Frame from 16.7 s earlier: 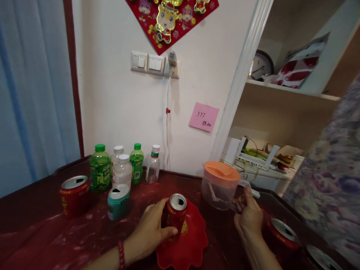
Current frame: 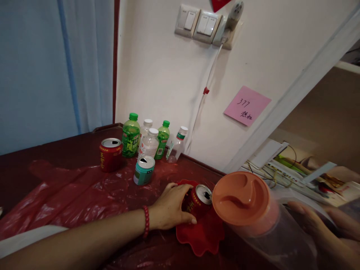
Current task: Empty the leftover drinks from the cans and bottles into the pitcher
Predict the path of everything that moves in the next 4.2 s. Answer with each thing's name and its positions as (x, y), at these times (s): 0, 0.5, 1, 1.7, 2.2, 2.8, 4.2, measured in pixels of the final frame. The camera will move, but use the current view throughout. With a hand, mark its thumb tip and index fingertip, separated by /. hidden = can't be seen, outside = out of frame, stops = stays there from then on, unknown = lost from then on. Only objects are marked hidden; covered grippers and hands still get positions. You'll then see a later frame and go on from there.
red drink can: (197, 202) (197, 201) (197, 200) (197, 199) (197, 199) (196, 193) (253, 225)
clear pitcher with orange lid: hidden (262, 219) (254, 196) (247, 178) (248, 179) stops
left hand: (197, 226)/(195, 191) (196, 223)/(196, 189) (196, 216)/(196, 187) (197, 215)/(196, 186) (199, 212)/(197, 186) (199, 203)/(196, 181) (208, 225)/(214, 180)

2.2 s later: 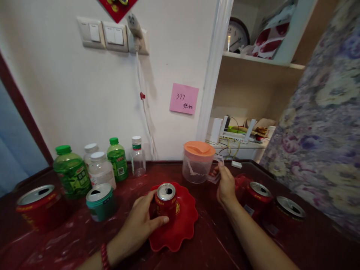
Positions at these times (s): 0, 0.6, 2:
red drink can: (165, 203) (162, 199) (192, 204)
left hand: (169, 215)/(164, 190) (166, 207)/(161, 186) (172, 224)/(168, 179)
right hand: (220, 162)/(215, 170) (232, 160)/(235, 161) (181, 212)/(194, 188)

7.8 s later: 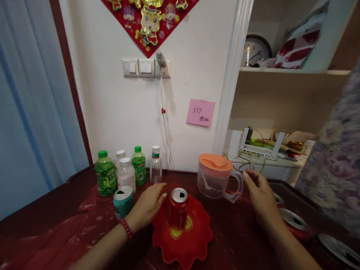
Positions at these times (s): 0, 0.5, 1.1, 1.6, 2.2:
left hand: (166, 193)/(168, 185) (159, 205)/(170, 198) (158, 200)/(167, 196) (155, 199)/(165, 185) (178, 214)/(170, 180)
right hand: (244, 172)/(245, 171) (241, 175)/(232, 180) (239, 177)/(230, 182) (238, 178)/(228, 182) (239, 178)/(230, 184)

